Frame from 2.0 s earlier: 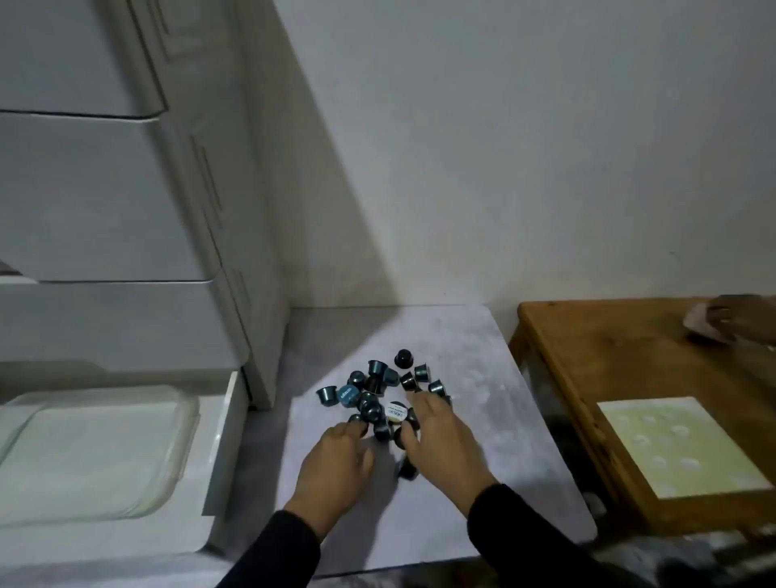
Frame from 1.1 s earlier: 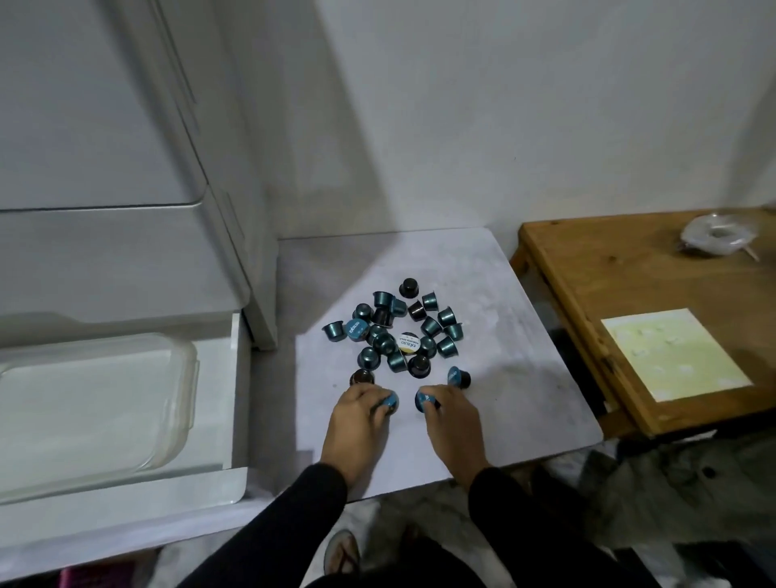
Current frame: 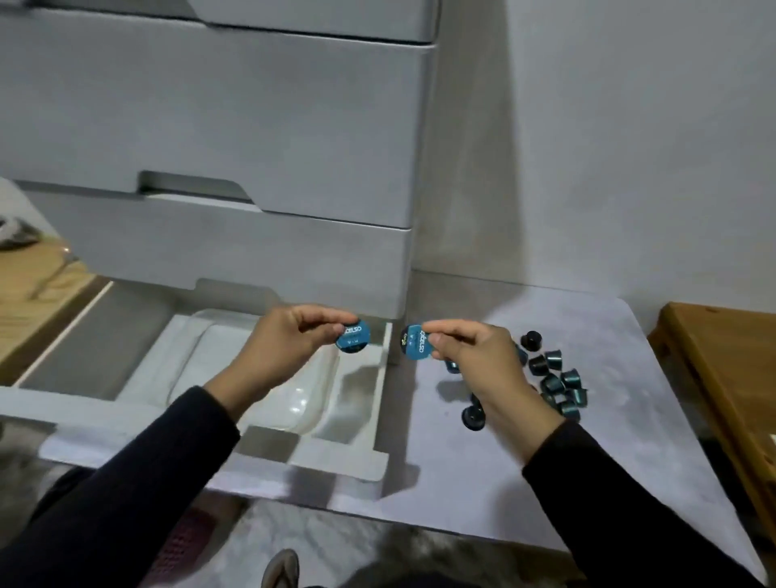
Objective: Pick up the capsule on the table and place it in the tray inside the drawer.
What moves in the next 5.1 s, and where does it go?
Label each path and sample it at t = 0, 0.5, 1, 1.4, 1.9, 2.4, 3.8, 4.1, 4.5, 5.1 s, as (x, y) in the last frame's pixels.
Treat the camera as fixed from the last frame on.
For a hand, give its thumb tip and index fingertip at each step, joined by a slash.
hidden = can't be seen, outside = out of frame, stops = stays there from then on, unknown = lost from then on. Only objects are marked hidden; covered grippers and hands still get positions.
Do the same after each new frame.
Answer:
teal capsule with blue lid: (353, 337) (183, 372) (179, 392) (173, 396) stops
teal capsule with blue lid: (416, 342) (210, 367) (202, 388) (193, 396) stops
dark capsule with blue lid: (473, 417) (473, 417) (473, 417) (473, 417) (473, 417) (473, 417) (472, 412) (457, 406) (453, 409) (464, 413)
left hand: (344, 329)/(356, 321) (180, 361)/(191, 359) (173, 367)/(190, 374) (169, 372)/(180, 380) (177, 367)/(185, 365) (159, 338)/(167, 318) (483, 415)/(484, 406) (458, 398)/(465, 401) (457, 401)/(453, 396) (457, 409)/(463, 405)
right hand: (431, 339)/(421, 326) (224, 362)/(210, 359) (215, 382)/(212, 377) (205, 386)/(206, 384) (204, 372)/(209, 378) (202, 348)/(216, 343) (506, 409)/(510, 405) (490, 421)/(494, 412) (493, 413)/(486, 407) (500, 417)/(488, 413)

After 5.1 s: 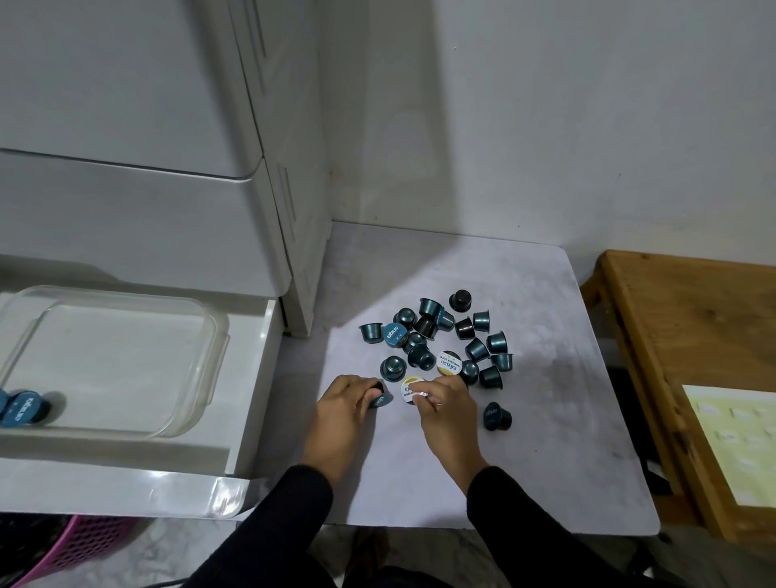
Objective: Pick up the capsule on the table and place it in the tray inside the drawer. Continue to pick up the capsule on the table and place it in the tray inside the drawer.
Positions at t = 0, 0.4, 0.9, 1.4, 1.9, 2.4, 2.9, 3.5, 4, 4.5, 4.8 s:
dark capsule with blue lid: (380, 395) (385, 400) (362, 333) (73, 337) (58, 390) (60, 404) (56, 411) stops
teal capsule with white lid: (413, 389) (411, 391) (398, 322) (130, 359) (108, 396) (96, 406) (87, 411) stops
left hand: (372, 391)/(380, 385) (374, 391)/(384, 387) (345, 320)/(359, 308) (66, 320)/(81, 318) (59, 370)/(63, 379) (55, 387)/(74, 385) (46, 398)/(70, 389) outside/(18, 291) (61, 364)/(84, 317) (403, 401)/(413, 393) (462, 404)/(464, 388)
right hand: (421, 395)/(409, 391) (423, 391)/(408, 390) (420, 317)/(406, 310) (149, 342)/(127, 341) (116, 384)/(110, 381) (110, 391)/(93, 389) (108, 401)/(80, 395) (59, 338)/(98, 322) (149, 354)/(164, 358) (450, 395)/(458, 378) (498, 412)/(498, 408)

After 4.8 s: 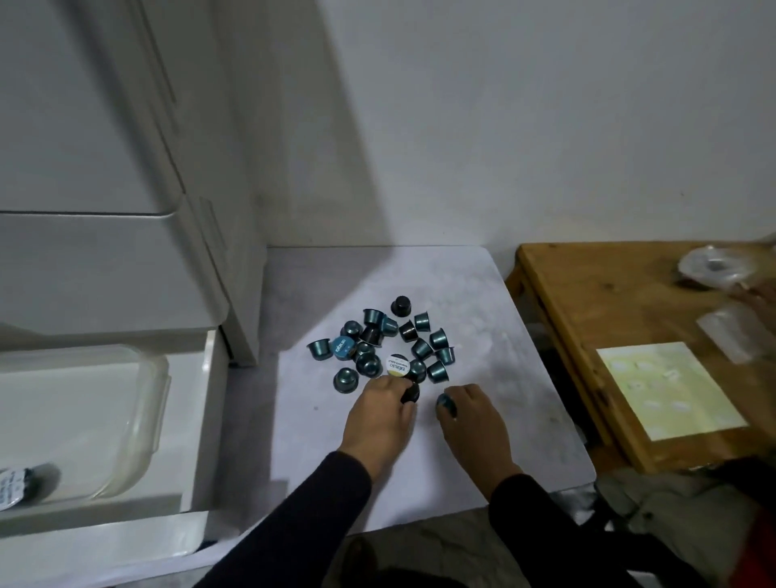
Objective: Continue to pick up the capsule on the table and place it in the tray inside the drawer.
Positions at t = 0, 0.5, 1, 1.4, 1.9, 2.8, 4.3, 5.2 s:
dark capsule with blue lid: (410, 393) (411, 395) (387, 403) (387, 401) (376, 369) (27, 430) (51, 482) (51, 482)
teal capsule with blue lid: (446, 404) (439, 407) (429, 411) (428, 412) (416, 362) (74, 433) (94, 474) (94, 474)
left hand: (413, 399)/(413, 384) (419, 394)/(422, 384) (382, 389)/(389, 389) (396, 400)/(394, 386) (364, 360)/(373, 348) (10, 415)/(11, 416) outside/(10, 372) (344, 398)/(347, 380)
right hand: (446, 401)/(447, 398) (446, 405)/(443, 396) (443, 406)/(438, 399) (441, 411)/(437, 401) (432, 368)/(424, 350) (74, 412)/(57, 411) (30, 403)/(51, 393) (370, 381)/(372, 365)

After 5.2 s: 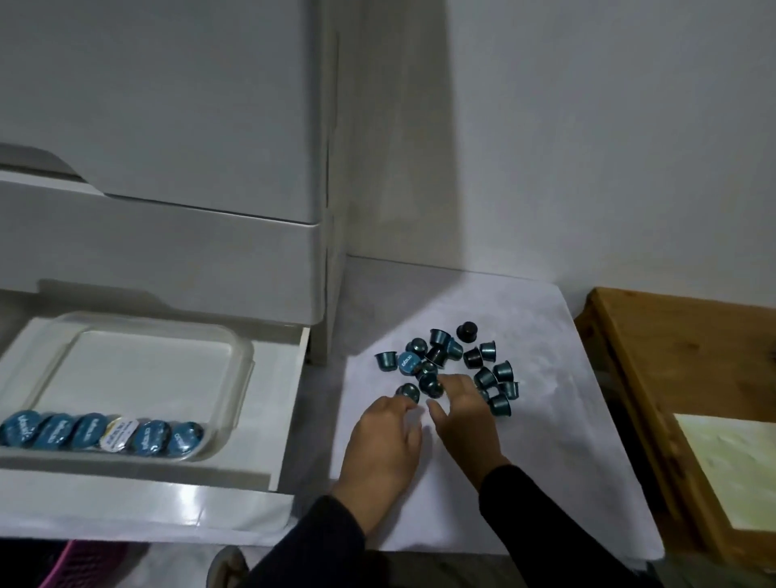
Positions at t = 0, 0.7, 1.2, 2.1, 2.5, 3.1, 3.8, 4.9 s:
teal capsule with blue lid: (407, 393) (406, 394) (391, 395) (416, 383) (379, 343) (61, 380) (59, 392) (38, 397)
teal capsule with blue lid: (430, 386) (430, 392) (429, 405) (433, 405) (421, 345) (99, 378) (107, 397) (76, 399)
left hand: (417, 414)/(420, 398) (414, 394)/(417, 389) (391, 385)/(385, 382) (402, 380)/(415, 367) (361, 335)/(378, 326) (41, 364)/(65, 363) (47, 376)/(76, 378) (34, 351)/(55, 353)
right hand: (435, 402)/(438, 387) (431, 400)/(427, 392) (434, 418)/(422, 390) (443, 400)/(436, 395) (435, 341)/(429, 330) (111, 366)/(88, 362) (110, 397)/(107, 387) (71, 366)/(63, 378)

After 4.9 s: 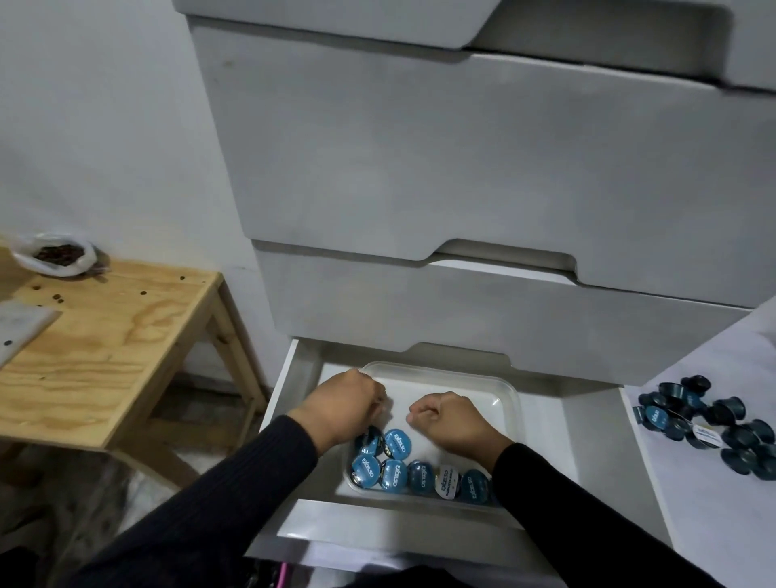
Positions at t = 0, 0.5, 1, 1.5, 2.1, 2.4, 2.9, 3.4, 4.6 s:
teal capsule with white lid: (631, 413) (631, 413) (631, 413) (635, 414) (620, 413) (625, 417) (695, 413) (547, 423) (421, 444)
teal capsule with blue lid: (656, 417) (656, 417) (656, 417) (656, 417) (655, 420) (658, 429) (736, 404) (622, 432) (447, 448)
left hand: (380, 399)/(382, 399) (448, 408)/(432, 371) (714, 457)/(699, 425) (679, 418)/(658, 407) (644, 402)/(643, 404) (639, 412)/(646, 408) (712, 404)/(743, 400) (561, 414)/(583, 416) (414, 427)/(424, 430)
right hand: (406, 413)/(409, 425) (471, 417)/(473, 401) (707, 459)/(695, 443) (698, 442)/(686, 424) (667, 423)/(657, 416) (672, 435)/(663, 426) (761, 407)/(757, 394) (638, 423)/(645, 419) (456, 441)/(454, 433)

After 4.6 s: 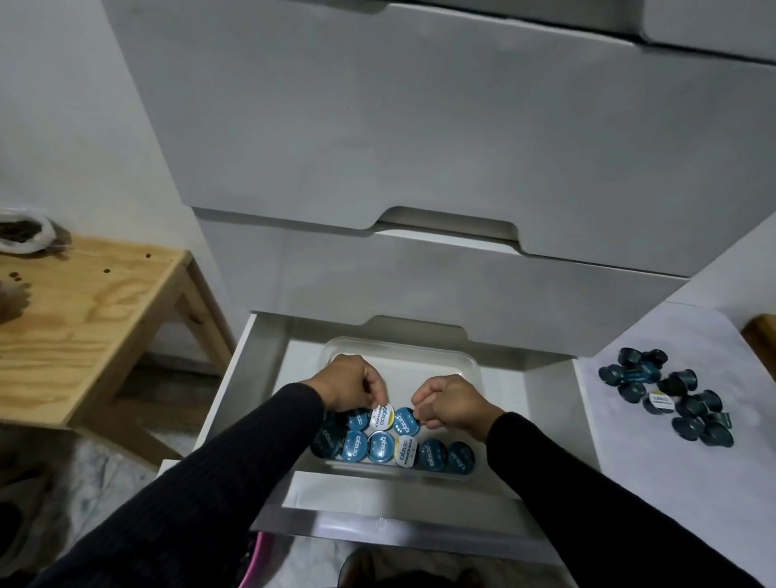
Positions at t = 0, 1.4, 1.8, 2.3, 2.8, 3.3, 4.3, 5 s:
teal capsule with white lid: (687, 428) (687, 428) (687, 428) (696, 427) (676, 436) (676, 435) (671, 388) (430, 391)
teal capsule with white lid: (717, 435) (717, 435) (717, 435) (721, 433) (721, 436) (713, 441) (706, 388) (469, 409)
left hand: (374, 401)/(384, 403) (679, 413)/(664, 381) (726, 436)/(716, 431) (713, 432)/(712, 431) (694, 429)/(691, 424) (713, 435)/(697, 429) (674, 380)/(708, 377) (424, 376)/(441, 384)
right hand: (416, 414)/(414, 406) (658, 432)/(653, 412) (726, 438)/(727, 427) (716, 442)/(720, 432) (717, 448)/(716, 431) (718, 449)/(712, 443) (717, 389)/(722, 380) (479, 393)/(467, 398)

